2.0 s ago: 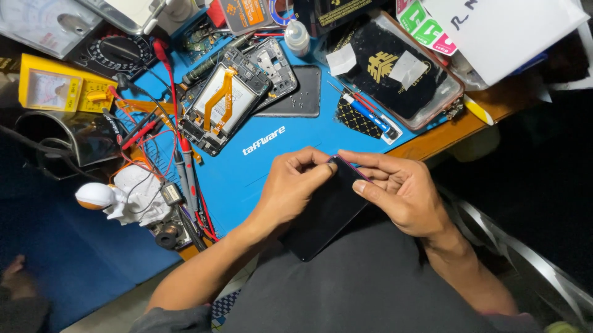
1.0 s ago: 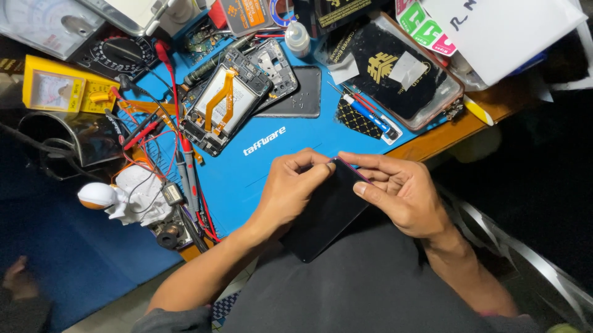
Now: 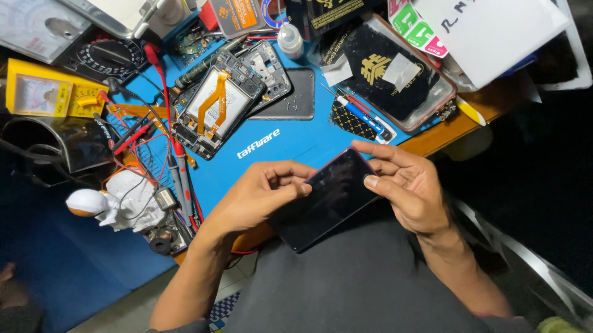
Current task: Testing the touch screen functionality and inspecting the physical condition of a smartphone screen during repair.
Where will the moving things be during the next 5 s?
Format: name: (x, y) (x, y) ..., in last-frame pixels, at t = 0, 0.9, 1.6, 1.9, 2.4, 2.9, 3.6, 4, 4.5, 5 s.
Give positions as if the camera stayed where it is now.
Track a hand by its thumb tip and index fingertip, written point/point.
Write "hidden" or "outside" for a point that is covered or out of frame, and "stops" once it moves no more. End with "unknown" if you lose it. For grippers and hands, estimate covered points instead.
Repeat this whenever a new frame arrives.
black smartphone with magenta frame: (324, 199) (326, 209) (332, 193) (339, 184) (344, 180) (360, 214) (359, 227) stops
left hand: (310, 189)/(325, 179) (337, 170)/(336, 176) (324, 184)/(336, 177) (331, 178)/(340, 165) (333, 173)/(338, 162) (329, 181)/(329, 160) (332, 178)/(333, 175) (334, 176)/(333, 176) (327, 182)/(333, 176) (330, 173)/(332, 172)
right hand: (363, 179)/(353, 140) (361, 183)/(350, 149) (367, 171)/(364, 131) (362, 165)/(368, 124) (372, 174)/(369, 117) (364, 176)/(352, 144) (346, 200)/(338, 159) stops

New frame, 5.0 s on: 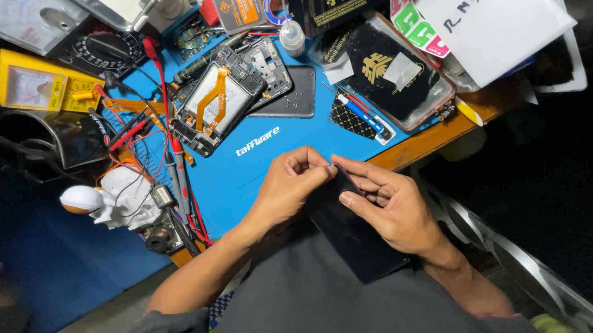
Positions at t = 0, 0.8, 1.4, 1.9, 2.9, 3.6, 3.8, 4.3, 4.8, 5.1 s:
black smartphone with magenta frame: (357, 225) (352, 178) (363, 178) (361, 183) (352, 172) (351, 176) (353, 178) (356, 186) (354, 189) (365, 193)
left hand: (330, 172)/(332, 171) (296, 172)/(305, 141) (324, 180)/(312, 153) (302, 156)/(323, 163) (308, 159)/(309, 166) (283, 157)/(299, 185) (280, 163)/(293, 186) (293, 167)/(292, 198) (292, 175)/(288, 207) (320, 196)/(330, 183)
right hand: (344, 196)/(335, 156) (401, 174)/(384, 145) (405, 161)/(389, 141) (402, 162)/(386, 144) (443, 139)/(384, 134) (390, 183)/(393, 120) (395, 169)/(393, 125) (415, 145)/(395, 143) (418, 179)/(385, 130) (417, 153)/(391, 127)

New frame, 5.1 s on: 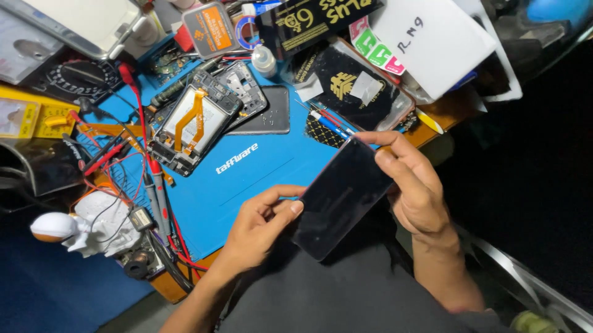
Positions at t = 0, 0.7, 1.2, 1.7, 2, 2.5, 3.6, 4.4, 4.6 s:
black smartphone with magenta frame: (342, 199) (345, 184) (345, 184) (357, 175) (357, 174) (357, 173) (350, 182) (343, 193) (342, 195)
left hand: (300, 205)/(309, 192) (315, 212)/(320, 194) (311, 205)/(318, 197) (316, 219)/(329, 184) (315, 227)/(328, 185) (312, 214)/(328, 182) (316, 193)/(327, 180) (315, 188)/(329, 166) (314, 186)/(327, 173)
right hand: (385, 158)/(361, 136) (351, 175)/(376, 115) (346, 179)/(374, 119) (359, 168)/(392, 114) (359, 167)/(394, 112) (358, 167)/(395, 113) (353, 177)/(384, 120) (347, 187)/(373, 127) (346, 189)/(371, 128)

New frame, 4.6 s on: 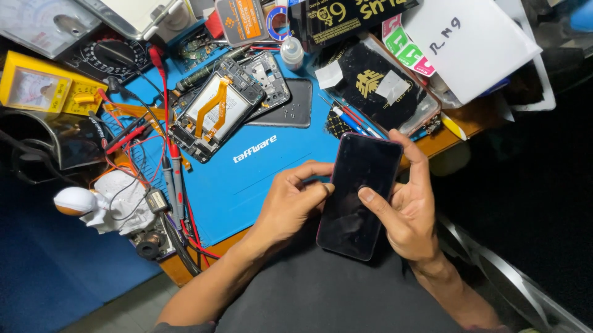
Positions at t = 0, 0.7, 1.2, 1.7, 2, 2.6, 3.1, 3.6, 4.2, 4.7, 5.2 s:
black smartphone with magenta frame: (359, 197) (357, 202) (354, 204) (349, 207) (346, 210) (349, 208) (342, 210) (340, 211) (340, 207) (337, 209) (335, 211)
left hand: (331, 186)/(344, 173) (331, 178)/(339, 178) (327, 177)/(341, 166) (323, 169)/(328, 176) (321, 167)/(323, 180) (320, 174)/(336, 159) (318, 174)/(330, 165) (315, 166)/(325, 170) (316, 166)/(327, 165) (313, 165)/(320, 173) (312, 164)/(315, 178)
right hand: (364, 191)/(394, 131) (361, 196)/(390, 136) (357, 197)/(382, 137) (352, 203)/(376, 141) (350, 206)/(373, 143) (350, 202)/(374, 141) (345, 207)/(370, 145) (342, 207)/(368, 146) (342, 205)/(370, 144) (340, 208)/(367, 146) (337, 210)/(364, 149)

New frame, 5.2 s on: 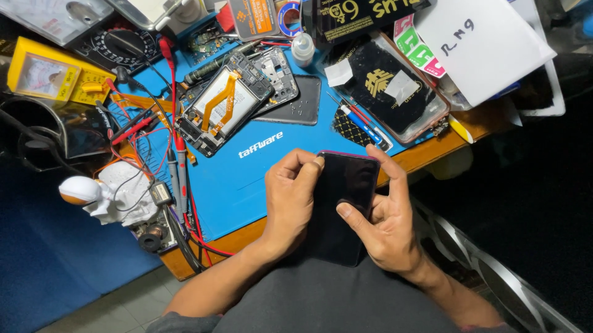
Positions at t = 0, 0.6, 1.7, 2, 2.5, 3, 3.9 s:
black smartphone with magenta frame: (340, 208) (338, 210) (336, 215) (335, 217) (333, 219) stops
left hand: (318, 160)/(321, 175) (319, 158)/(314, 179) (328, 163)/(310, 180) (332, 166)/(308, 180) (338, 170)/(311, 180) (345, 174)/(312, 179) (341, 176)/(328, 179)
right hand: (343, 207)/(372, 147) (342, 210)/(367, 150) (339, 214)/(363, 154) (338, 217)/(362, 155) (335, 221)/(359, 158) (332, 224)/(354, 158) (332, 224)/(353, 155)

